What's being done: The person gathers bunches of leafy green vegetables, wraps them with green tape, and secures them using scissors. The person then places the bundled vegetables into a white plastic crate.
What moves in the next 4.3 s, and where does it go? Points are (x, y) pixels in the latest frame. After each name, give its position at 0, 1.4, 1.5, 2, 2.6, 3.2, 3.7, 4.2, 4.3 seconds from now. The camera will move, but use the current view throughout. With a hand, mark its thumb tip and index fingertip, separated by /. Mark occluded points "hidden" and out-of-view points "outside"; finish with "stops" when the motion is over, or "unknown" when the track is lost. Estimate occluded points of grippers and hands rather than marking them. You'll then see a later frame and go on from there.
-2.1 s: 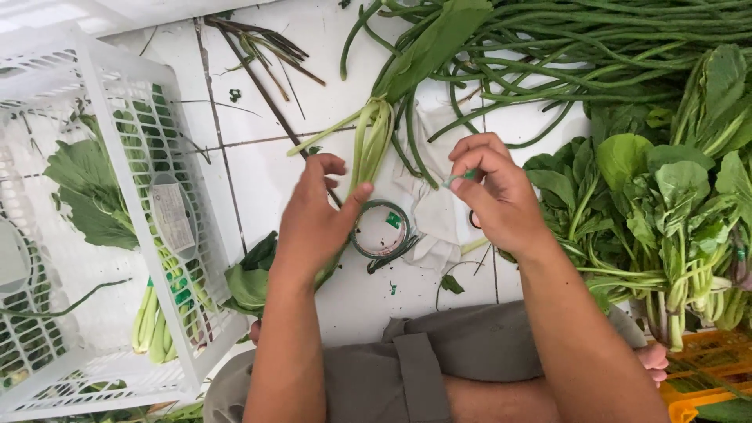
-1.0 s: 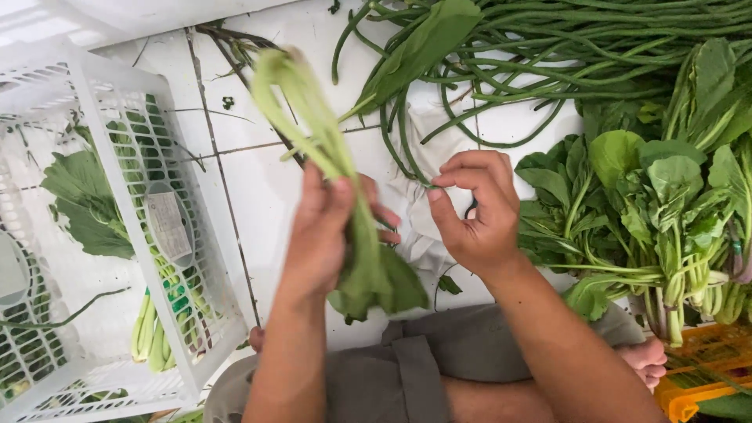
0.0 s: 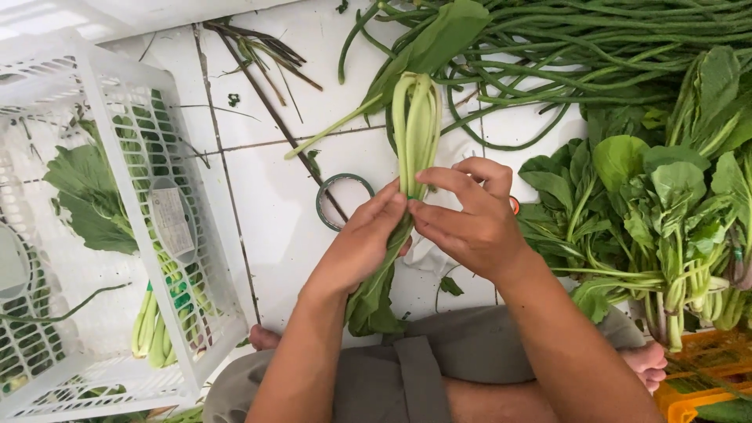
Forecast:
large leafy green bunch with pale stalks: (405, 202) (386, 198) (390, 200) (405, 214) (406, 203) (396, 191) (403, 195) stops
short strip of green tape: (412, 200) (402, 199) (404, 202) (410, 216) (407, 202) (399, 190) (404, 195) stops
left hand: (395, 202)/(412, 176) (373, 185)/(384, 155) (376, 188)/(389, 160) (392, 198)/(405, 176) (404, 199)/(403, 172) (402, 202)/(397, 162) (405, 204)/(412, 168) (392, 199)/(416, 180) (390, 198)/(415, 180)

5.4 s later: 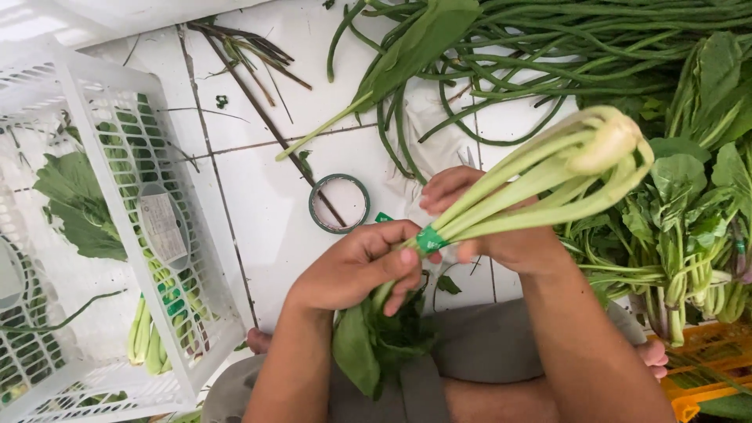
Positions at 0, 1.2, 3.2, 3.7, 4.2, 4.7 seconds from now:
large leafy green bunch with pale stalks: (428, 242) (440, 233) outside (106, 230) (15, 266) (131, 267)
short strip of green tape: (429, 241) (442, 230) outside (117, 265) (45, 300) (146, 297)
left hand: (411, 251)/(428, 261) (414, 222)/(434, 263) outside (133, 278)/(83, 267) (76, 300)/(55, 296) (144, 309)/(125, 295)
right hand: (466, 256)/(436, 206) (454, 244)/(438, 188) (519, 162)/(505, 139) (466, 186)/(456, 160) (454, 194)/(447, 168) (456, 192)/(452, 167)

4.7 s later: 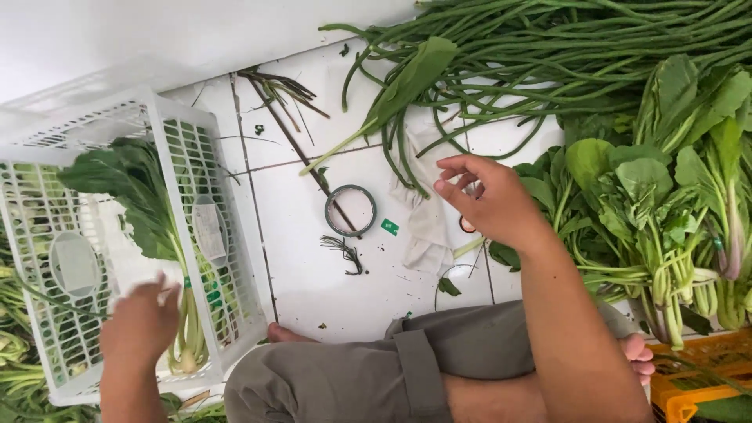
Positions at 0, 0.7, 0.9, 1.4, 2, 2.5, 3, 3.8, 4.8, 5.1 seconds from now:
loose clump of leafy greens: (640, 229) (640, 229) (640, 229) (636, 188) (608, 208) (608, 208) (606, 209) (674, 171) (639, 152) (619, 186)
left hand: (177, 293)/(163, 282) (367, 197)/(366, 180) (345, 193)/(343, 174) (336, 182)/(330, 169) (356, 186)/(343, 159) (365, 188)/(352, 163) stops
right hand: (441, 190)/(439, 171) (559, 161)/(585, 125) (487, 156)/(497, 132) (575, 177)/(556, 149) (646, 171)/(691, 138) (598, 299)/(649, 292) (610, 298)/(632, 282) outside outside (726, 260)/(738, 244)

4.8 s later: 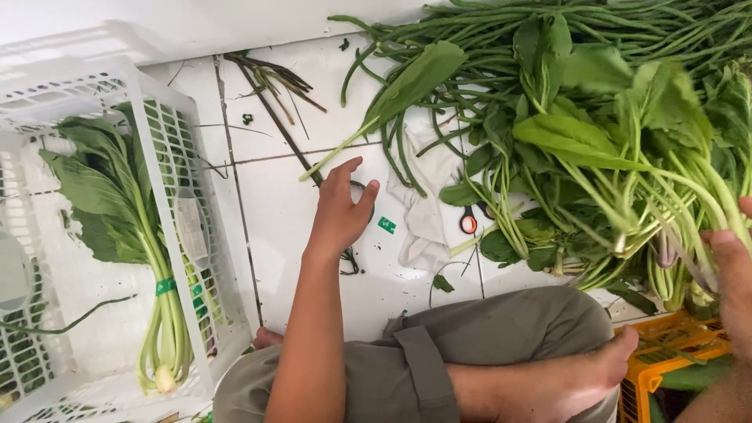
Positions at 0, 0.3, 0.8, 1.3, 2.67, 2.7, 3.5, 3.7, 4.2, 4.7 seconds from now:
roll of green tape: (351, 204) (351, 204) (351, 204) (348, 207) (344, 186) (347, 185) (410, 182) (409, 179) (412, 197) (407, 212)
loose clump of leafy greens: (629, 159) (601, 189) (574, 185) stops
small leafy green bunch with thin stalks: hidden hidden (526, 204) (522, 161) (380, 123) stops
left hand: (373, 185)/(359, 162) (374, 186)/(362, 164) (378, 185)/(367, 168) (343, 179)/(333, 168) (322, 182)/(319, 173) (325, 183)/(322, 173) (389, 206)/(372, 164) (382, 190)/(369, 157) (396, 200)/(390, 168) (381, 186)/(407, 169)
right hand: (727, 242)/(742, 207) (682, 251)/(690, 238) (515, 254)/(538, 228) (545, 213)/(547, 191) (438, 238)/(446, 225) (433, 243)/(441, 230) (438, 187)/(428, 163) (437, 211)/(428, 174) (442, 204)/(437, 207) (426, 209)/(422, 220)

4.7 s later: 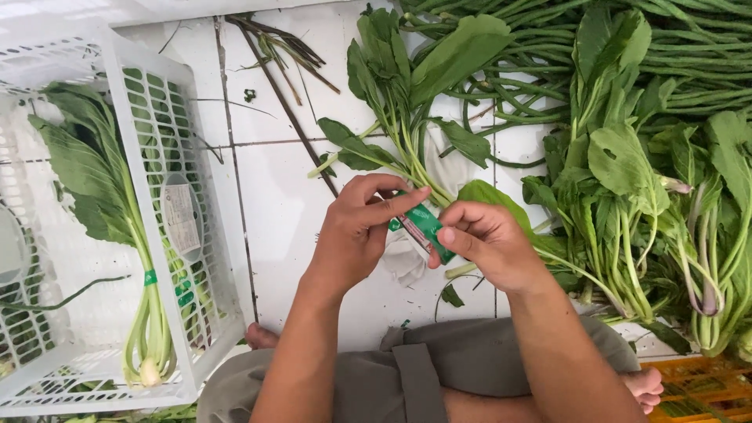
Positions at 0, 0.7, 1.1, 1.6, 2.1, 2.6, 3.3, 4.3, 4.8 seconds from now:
roll of green tape: (421, 226) (418, 215) (423, 230) (426, 240) (435, 237) (430, 233) (450, 207) (434, 225) (435, 239)
left hand: (392, 201)/(426, 187) (384, 199)/(388, 171) (396, 209)/(403, 188) (427, 245)/(440, 230) (426, 249)/(427, 215) (429, 255)/(429, 221) (429, 255)/(431, 219) (406, 221)/(411, 200) (404, 250)/(416, 260)
right hand: (443, 232)/(437, 242) (461, 254)/(451, 250) (461, 257)/(454, 252) (440, 248)/(444, 256) (481, 248)/(467, 251) (466, 229)/(445, 217) (496, 179)/(469, 176) (443, 241)/(441, 243) (437, 253)/(436, 255)

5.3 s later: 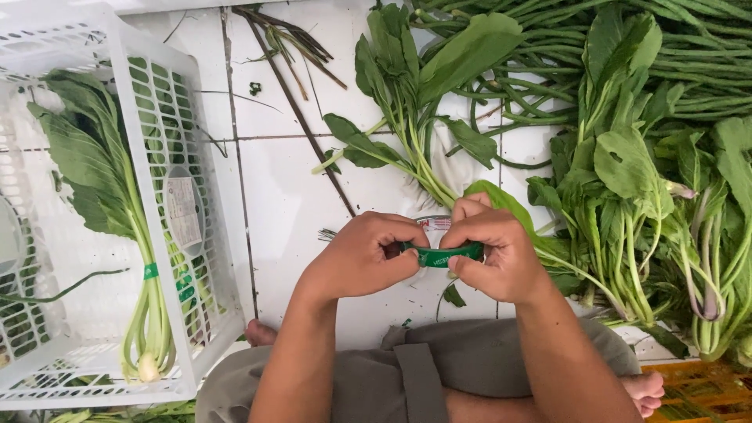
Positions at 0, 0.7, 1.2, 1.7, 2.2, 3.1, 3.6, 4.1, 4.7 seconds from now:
roll of green tape: (444, 241) (447, 240) (446, 237) (448, 209) (443, 212) (447, 214) (422, 194) (415, 207) (403, 243)
black and orange scissors: (457, 247) (457, 247) (457, 247) (457, 247) (457, 247) (457, 247) (452, 237) (485, 216) (457, 258)
left hand: (408, 253)/(426, 261) (404, 251)/(427, 262) (417, 252)/(433, 253) (416, 219)/(407, 206) (406, 218)/(405, 220) (371, 217)/(377, 224) (369, 209)/(371, 214) (365, 221)/(366, 225) (377, 259)/(377, 256)
right hand: (445, 259)/(444, 261) (452, 257)/(451, 258) (453, 255)/(450, 254) (441, 232)/(443, 232) (425, 233)/(427, 236) (488, 217)/(468, 212) (446, 250)/(459, 243) (487, 232)/(500, 207) (481, 290)/(460, 243)

